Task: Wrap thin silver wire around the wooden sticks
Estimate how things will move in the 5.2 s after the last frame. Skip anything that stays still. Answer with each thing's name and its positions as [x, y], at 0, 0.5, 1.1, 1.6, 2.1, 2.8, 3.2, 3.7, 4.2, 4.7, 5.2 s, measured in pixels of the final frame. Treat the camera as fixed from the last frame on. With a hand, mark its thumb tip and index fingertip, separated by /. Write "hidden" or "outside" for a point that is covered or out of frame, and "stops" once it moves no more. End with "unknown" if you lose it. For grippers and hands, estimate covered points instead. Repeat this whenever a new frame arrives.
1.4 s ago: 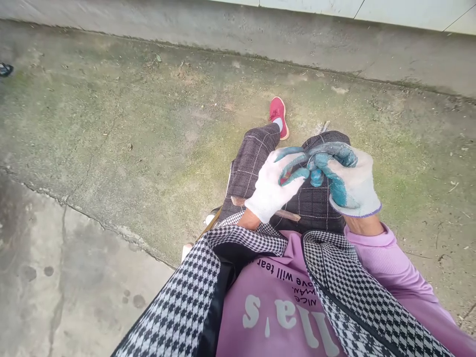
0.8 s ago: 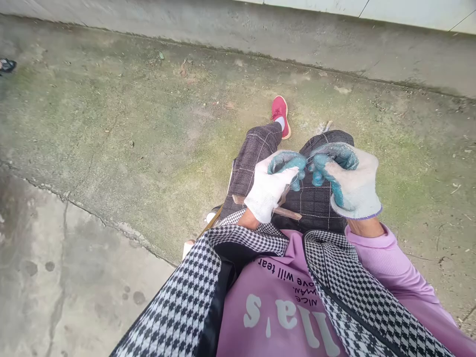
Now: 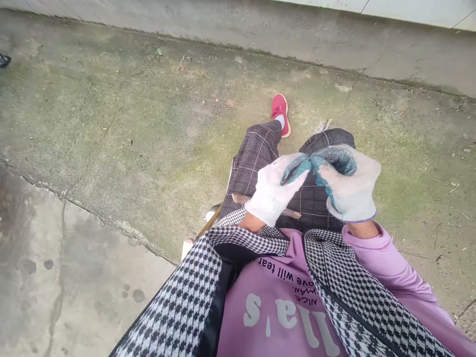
thin silver wire: [310, 165] [307, 166] [306, 164] [310, 163] [308, 165] [299, 173] [298, 174] [314, 170] [315, 175] [311, 173] [309, 170]
left hand: [307, 170]/[307, 160] [304, 167]/[304, 164] [305, 165]/[301, 160] [316, 162]/[301, 157] [317, 161]/[301, 161] [313, 150]/[295, 163] [315, 159]/[291, 173] [309, 173]/[304, 170] [308, 180]/[306, 168] [304, 178]/[302, 168] [302, 179]/[300, 169]
right hand: [310, 157]/[314, 162] [305, 163]/[309, 165] [310, 165]/[309, 164] [315, 159]/[318, 159] [310, 163]/[310, 167] [302, 161]/[303, 160] [304, 167]/[304, 167] [319, 161]/[319, 166] [315, 164]/[324, 177] [303, 178]/[313, 180] [312, 175]/[310, 173]

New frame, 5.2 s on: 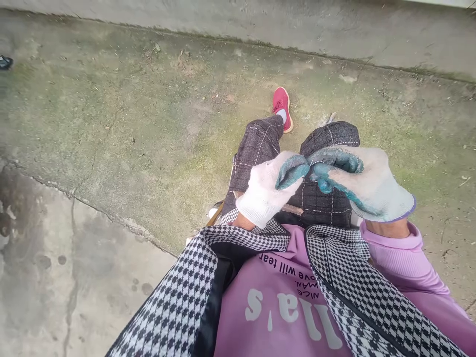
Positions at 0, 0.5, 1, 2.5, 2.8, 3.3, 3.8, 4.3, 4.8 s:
thin silver wire: [310, 166] [303, 167] [310, 170] [307, 166] [305, 164] [305, 169] [301, 163] [304, 166] [306, 172]
right hand: [314, 171]/[311, 169] [312, 176]/[307, 176] [306, 168]/[313, 172] [308, 168]/[315, 173] [305, 164]/[307, 164] [313, 177]/[306, 177] unknown

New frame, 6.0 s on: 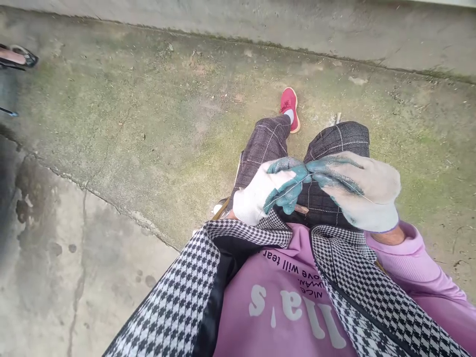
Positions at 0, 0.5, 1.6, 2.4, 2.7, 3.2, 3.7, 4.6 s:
left hand: [308, 161]/[299, 179] [303, 180]/[301, 166] [291, 180]/[298, 168] [299, 176]/[289, 159] [295, 174]/[298, 166] [303, 172]/[293, 182] [306, 174]/[292, 179] [295, 181]/[297, 177]
right hand: [316, 174]/[304, 171] [312, 175]/[301, 173] [309, 175]/[302, 179] [311, 174]/[306, 175] [311, 175]/[303, 175] [312, 174]/[303, 172] [313, 177]/[301, 175] [304, 179]/[301, 181]

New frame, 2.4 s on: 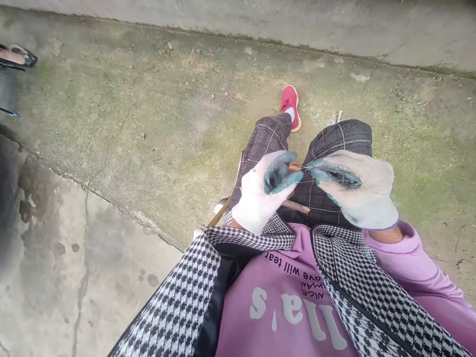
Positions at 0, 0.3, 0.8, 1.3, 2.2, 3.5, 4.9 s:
left hand: [301, 176]/[290, 158] [296, 174]/[299, 165] [305, 172]/[294, 182] [308, 174]/[294, 178] [297, 181]/[299, 177] [307, 177]/[306, 175] [295, 175]/[294, 167]

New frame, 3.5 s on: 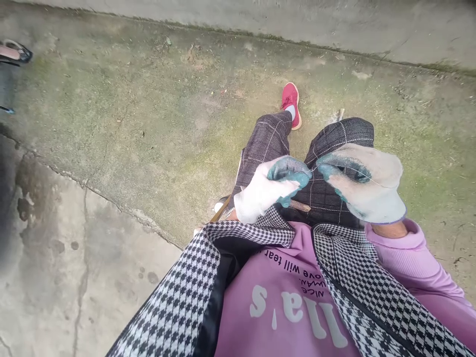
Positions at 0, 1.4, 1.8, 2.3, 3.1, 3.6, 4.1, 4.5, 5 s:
thin silver wire: [315, 169] [308, 169] [307, 168] [309, 173] [309, 179] [312, 168] [312, 171] [312, 157] [309, 154]
left hand: [309, 176]/[307, 174] [296, 174]/[296, 166] [295, 172]/[296, 166] unknown
right hand: [321, 169]/[313, 170] [312, 172]/[314, 177] [311, 173]/[314, 176] [314, 176]/[311, 180] [312, 178]/[312, 185] [322, 169]/[319, 173] [321, 171]/[314, 176] [320, 157]/[311, 159] [317, 150]/[320, 158]

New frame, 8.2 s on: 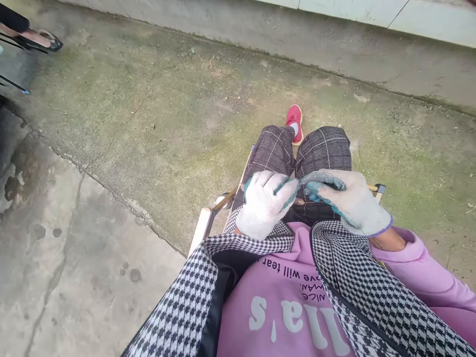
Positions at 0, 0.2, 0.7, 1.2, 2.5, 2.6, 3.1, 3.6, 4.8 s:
left hand: [287, 188]/[295, 183] [288, 188]/[296, 183] [295, 194]/[296, 189] [296, 195]/[304, 193] [302, 194]/[305, 191] [300, 194]/[306, 191] [299, 195]/[297, 183] [300, 194]/[301, 189] [304, 183]/[293, 189]
right hand: [308, 188]/[302, 189] [308, 187]/[302, 186] [310, 190]/[298, 190] [303, 182]/[317, 201] [318, 191]/[310, 187] [315, 192]/[308, 190] [319, 184]/[315, 187] [326, 184]/[317, 186] unknown

